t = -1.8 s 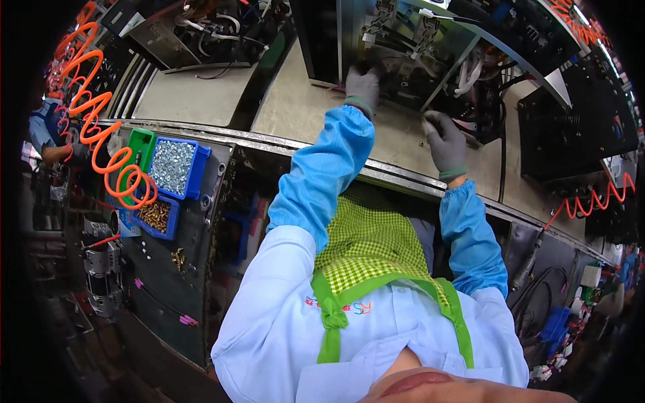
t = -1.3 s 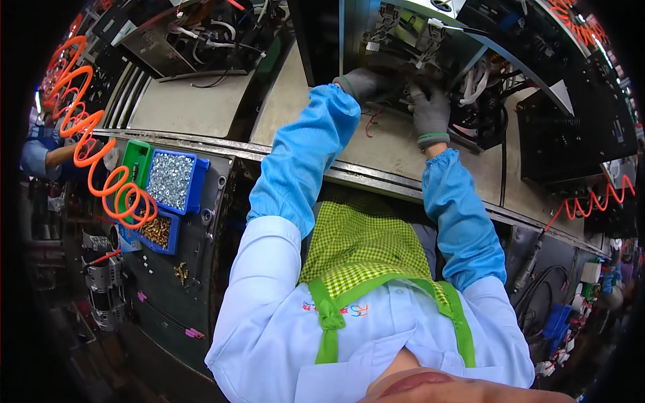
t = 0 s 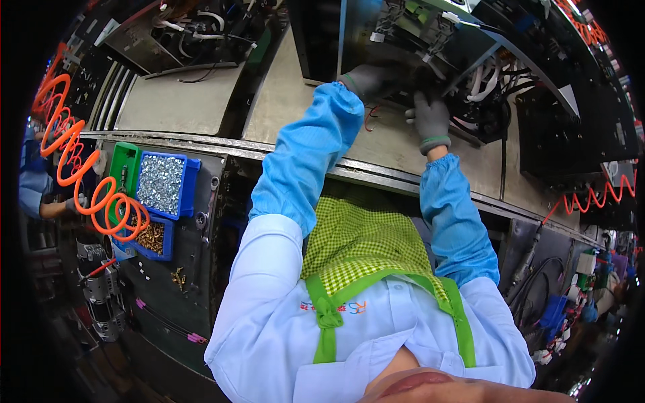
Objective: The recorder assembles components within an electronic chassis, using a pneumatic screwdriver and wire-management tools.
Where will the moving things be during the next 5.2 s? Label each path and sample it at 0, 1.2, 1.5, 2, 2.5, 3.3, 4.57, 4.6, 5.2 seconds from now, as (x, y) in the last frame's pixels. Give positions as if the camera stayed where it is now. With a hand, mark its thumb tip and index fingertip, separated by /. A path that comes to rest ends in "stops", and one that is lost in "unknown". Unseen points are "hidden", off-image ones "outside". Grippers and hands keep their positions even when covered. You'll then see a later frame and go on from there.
left hand: (399, 83)/(409, 73) (407, 74)/(407, 68) (407, 70)/(410, 66) (399, 90)/(407, 74) (404, 63)/(407, 67) (403, 79)/(409, 67) (409, 84)/(414, 76) (409, 85)/(413, 76) (408, 79)/(408, 71)
right hand: (417, 89)/(418, 86) (417, 88)/(410, 81) (415, 82)/(411, 77) (416, 71)/(415, 70) (403, 95)/(413, 72) (422, 137)/(425, 130) (408, 92)/(413, 81) (406, 93)/(412, 82) (399, 95)/(406, 87)

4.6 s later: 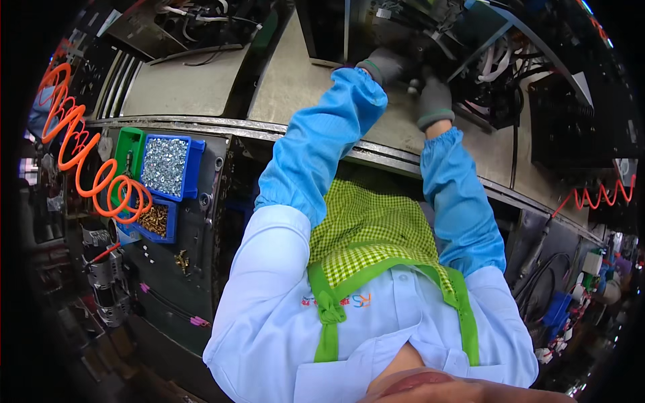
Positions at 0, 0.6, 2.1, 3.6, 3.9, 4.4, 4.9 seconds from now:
grey pneumatic screwdriver with orange coiled hose: (531, 259) (531, 259) (534, 257) (441, 139) (433, 142) (423, 140) (409, 140)
left hand: (415, 65)/(419, 56) (414, 59)/(414, 52) (406, 56)/(393, 42) (414, 68)/(396, 45) (414, 70)/(397, 46) (419, 68)/(403, 48) (419, 64)/(394, 50)
right hand: (412, 74)/(418, 63) (405, 76)/(412, 68) (535, 251)/(535, 243) (439, 155)/(422, 148) (431, 149)/(414, 149) (426, 139)/(402, 140) (414, 130)/(390, 132)

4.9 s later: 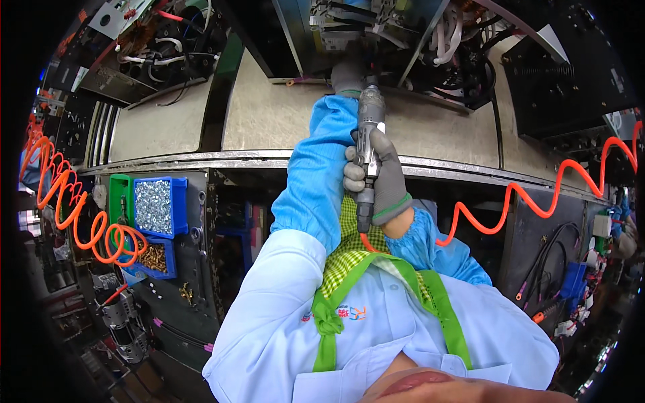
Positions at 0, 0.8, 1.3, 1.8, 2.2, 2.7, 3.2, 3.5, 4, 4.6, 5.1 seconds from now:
grey pneumatic screwdriver with orange coiled hose: (369, 144) (368, 144) (365, 160) (379, 152) (378, 151) (373, 151) (373, 151) (372, 149) (369, 148) (372, 150) (388, 155)
left hand: (385, 60)/(358, 51) (382, 64)/(355, 50) (386, 66)/(361, 50) (385, 66)/(357, 47) (380, 66)/(357, 48) (376, 69)/(358, 49) (381, 71)/(361, 53) (375, 69)/(363, 50) (379, 71)/(365, 46) (373, 73)/(364, 50) (342, 98)/(333, 83)
right hand: (382, 130)/(360, 136) (379, 136)/(360, 139) (374, 164)/(362, 163) (380, 154)/(375, 157) (380, 151)/(374, 156) (378, 146)/(369, 153) (382, 137)/(364, 144) (383, 132)/(363, 139) (382, 131)/(362, 139) (380, 135)/(363, 143) (394, 154)/(378, 157)

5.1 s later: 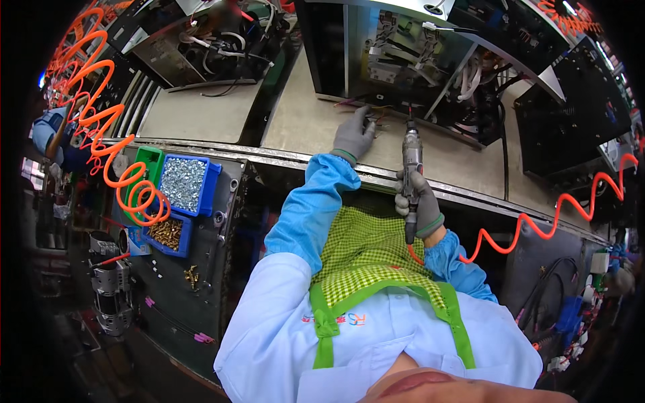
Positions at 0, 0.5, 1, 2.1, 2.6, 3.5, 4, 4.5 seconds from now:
grey pneumatic screwdriver with orange coiled hose: (412, 171) (421, 165) (409, 160) (521, 268) (530, 267) (527, 289) stops
left hand: (373, 123)/(367, 108) (373, 124)/(368, 112) (374, 125)/(369, 112) (362, 115)/(363, 106) (362, 118)/(362, 108) (367, 119)/(365, 111) (366, 121)/(364, 113) (364, 128)/(362, 118)
right hand: (416, 174)/(400, 177) (429, 160)/(409, 164) (416, 153)/(398, 158) (511, 273)/(509, 262) (516, 273)/(527, 272) (479, 257)/(490, 243) (480, 184)/(490, 174) (463, 194)/(473, 176)

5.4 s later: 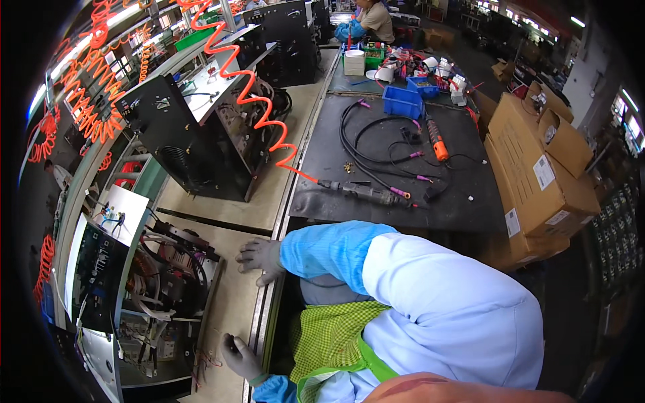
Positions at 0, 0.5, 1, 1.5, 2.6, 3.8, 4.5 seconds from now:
left hand: (235, 341)/(227, 336) (233, 336)/(225, 333) (235, 335)/(227, 333) (235, 334)/(228, 331) (239, 330)/(232, 328) (233, 326)/(225, 324) (234, 326)/(225, 325)
right hand: (263, 283)/(241, 269) (257, 277)/(236, 261) (250, 268)/(238, 251) (255, 277)/(239, 269) (253, 289)/(239, 279) (246, 282)/(239, 275) (245, 279)/(240, 272)

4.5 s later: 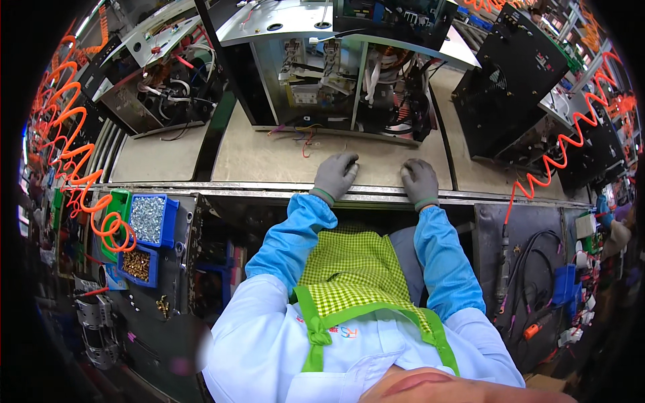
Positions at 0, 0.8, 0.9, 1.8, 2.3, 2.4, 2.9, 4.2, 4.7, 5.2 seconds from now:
white cable bundle: (372, 83) (377, 76) (381, 75) (385, 71) (378, 71) (377, 72) (380, 73) stops
left hand: (356, 166)/(353, 157) (358, 166)/(356, 158) (359, 165)/(358, 158) (327, 82)/(323, 79) (310, 95)/(309, 81) (315, 92)/(314, 82) (302, 89)/(303, 83) (313, 107)/(311, 105) (302, 95)/(307, 89) (305, 84)/(305, 84)
right hand: (405, 171)/(408, 165) (367, 82)/(390, 76) (363, 79)/(386, 77) (379, 81)/(396, 62) (390, 77)/(388, 53) (390, 77)/(390, 53) (390, 78)/(390, 52) (363, 167)/(371, 152) (375, 170)/(384, 154) (376, 168)/(385, 154)

